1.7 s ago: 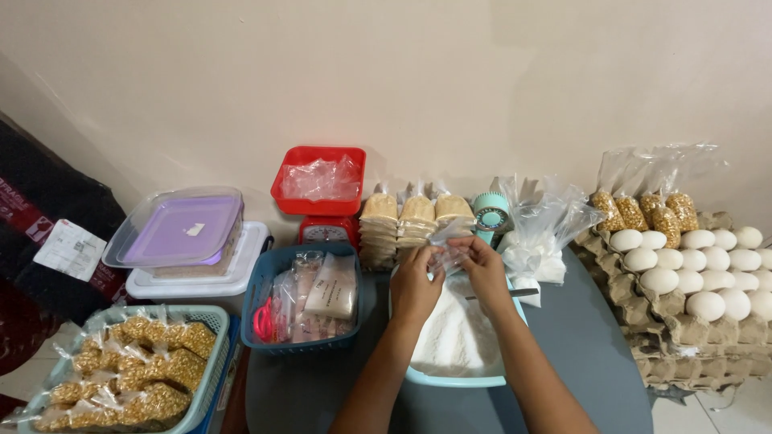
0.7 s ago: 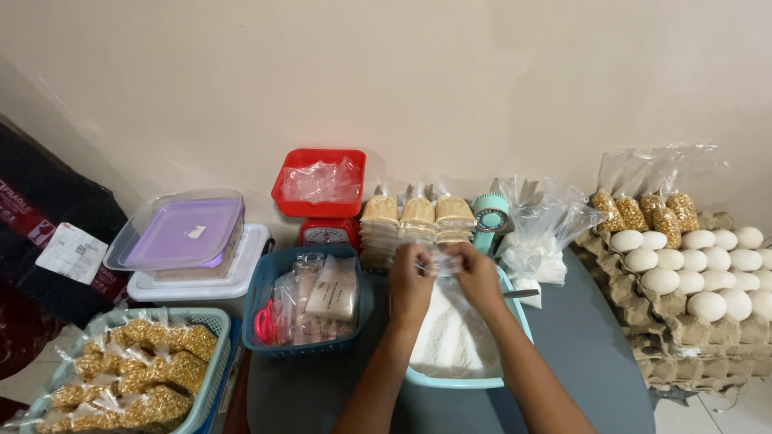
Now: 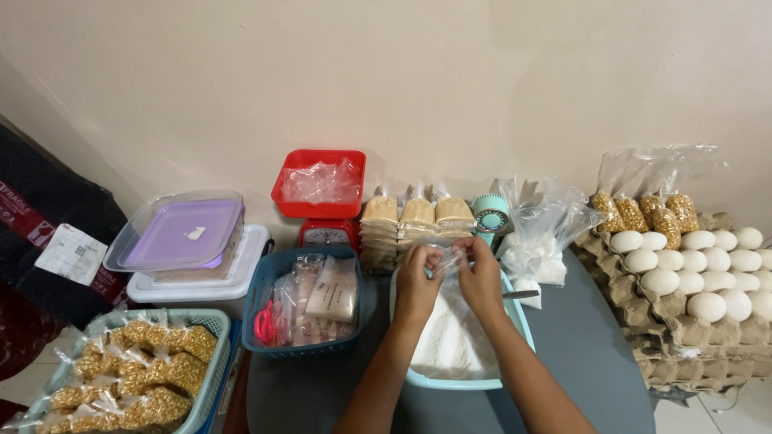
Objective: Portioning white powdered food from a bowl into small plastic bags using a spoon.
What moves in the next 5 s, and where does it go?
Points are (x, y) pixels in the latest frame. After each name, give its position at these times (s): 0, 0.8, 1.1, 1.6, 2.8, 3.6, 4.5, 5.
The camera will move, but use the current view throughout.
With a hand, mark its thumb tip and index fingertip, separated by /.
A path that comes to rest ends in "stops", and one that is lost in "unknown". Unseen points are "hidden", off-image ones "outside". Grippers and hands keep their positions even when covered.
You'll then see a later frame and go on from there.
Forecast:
left hand: (440, 269)/(439, 256) (422, 250)/(426, 238) (423, 258)/(421, 248) (434, 268)/(430, 257) (442, 262)/(436, 252) (415, 249)/(413, 248) (428, 260)/(432, 249) (431, 260)/(433, 252)
right hand: (457, 250)/(455, 246) (444, 259)/(446, 246) (441, 267)/(443, 256) (451, 260)/(450, 256) (449, 253)/(448, 248) (454, 250)/(454, 260) (447, 259)/(456, 254) (449, 256)/(444, 240)

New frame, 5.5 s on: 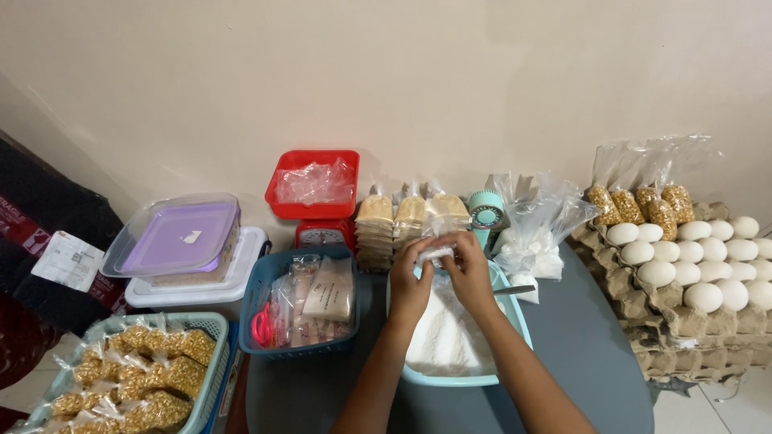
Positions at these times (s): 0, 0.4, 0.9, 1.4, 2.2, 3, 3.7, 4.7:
left hand: (426, 259)/(432, 237) (418, 259)/(412, 238) (432, 264)/(430, 255) (429, 263)/(441, 254) (429, 261)/(436, 256) (428, 264)/(434, 254) (422, 265)/(424, 255) (421, 273)/(429, 263)
right hand: (442, 251)/(436, 242) (427, 262)/(436, 233) (455, 243)/(452, 236) (448, 247)/(451, 240) (453, 259)/(460, 256) (438, 260)/(437, 249) (444, 257)/(442, 246) (540, 280)/(529, 281)

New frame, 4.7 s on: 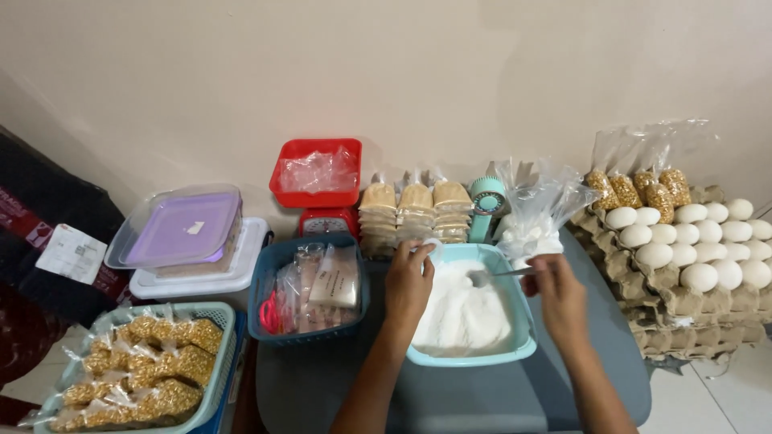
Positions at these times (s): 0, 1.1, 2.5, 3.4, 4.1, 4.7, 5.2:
metal spoon: (505, 274) (490, 288) (458, 263) (480, 283) (487, 279) (498, 272) (478, 255)
right hand: (542, 262)/(531, 263) (544, 278)/(526, 281) (477, 275)/(471, 275) (503, 277)/(491, 281) (539, 276)/(519, 276) (555, 267)/(537, 270) (520, 248)/(502, 252)

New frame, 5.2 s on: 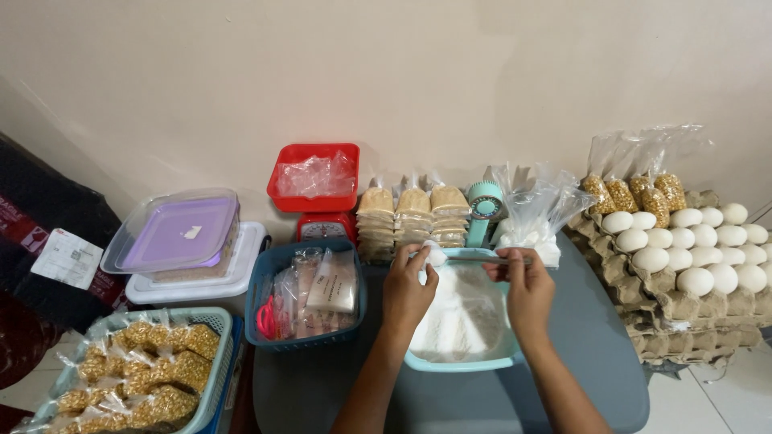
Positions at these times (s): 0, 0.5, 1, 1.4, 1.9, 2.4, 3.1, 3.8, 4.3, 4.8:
metal spoon: (475, 258) (453, 264) (517, 289) (492, 288) (489, 287) (489, 284) (478, 263) (452, 265) (495, 296) (476, 291)
right hand: (516, 251)/(498, 255) (473, 275)/(465, 274) (551, 276)/(541, 283) (511, 279)/(497, 287) (531, 277)/(515, 284) (546, 277)/(529, 282) (536, 256)/(517, 261) (472, 275)/(467, 278) (530, 283)/(519, 290) (498, 285)/(486, 292)

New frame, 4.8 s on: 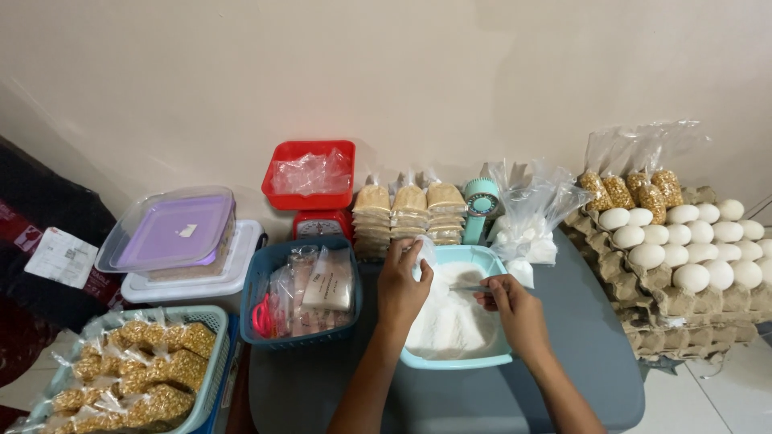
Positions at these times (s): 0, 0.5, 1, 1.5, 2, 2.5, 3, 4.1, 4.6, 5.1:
metal spoon: (473, 288) (481, 288) (482, 288) (482, 288) (492, 266) (471, 253) (443, 262) (470, 293) (478, 289) (483, 285)
right hand: (495, 281)/(483, 289) (531, 279)/(514, 284) (534, 278)/(515, 284) (535, 277)/(516, 284) (552, 261)/(532, 264) (516, 245)/(499, 253) (451, 268)/(449, 269) (495, 285)/(484, 294) (529, 281)/(511, 288) (543, 282)/(524, 287)

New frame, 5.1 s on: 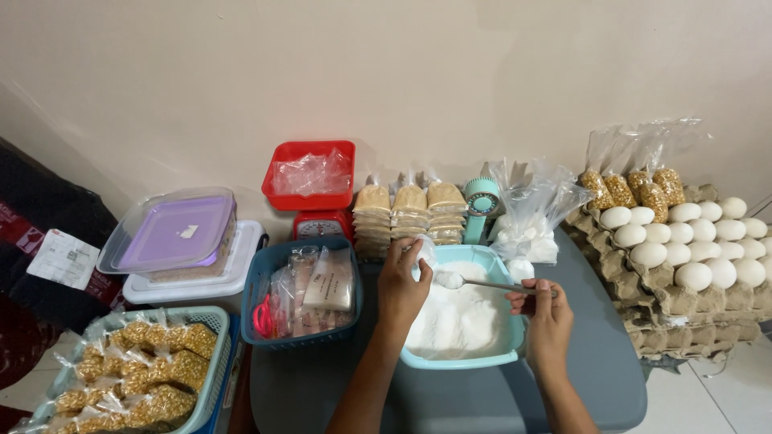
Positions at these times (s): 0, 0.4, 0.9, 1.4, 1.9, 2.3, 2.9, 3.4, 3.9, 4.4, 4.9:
metal spoon: (485, 285) (485, 264) (442, 254) (457, 267) (492, 261) (498, 289) (484, 286) (484, 285) (493, 265) (461, 251) (456, 248)
right hand: (545, 282)/(526, 286) (546, 264)/(526, 267) (455, 261)/(452, 263) (489, 278)/(476, 277) (545, 261)/(528, 261) (522, 280)/(512, 286) (522, 276)/(505, 284) (539, 276)/(521, 282) (556, 259)/(535, 262) (502, 242)/(487, 249) (480, 259)/(472, 261)

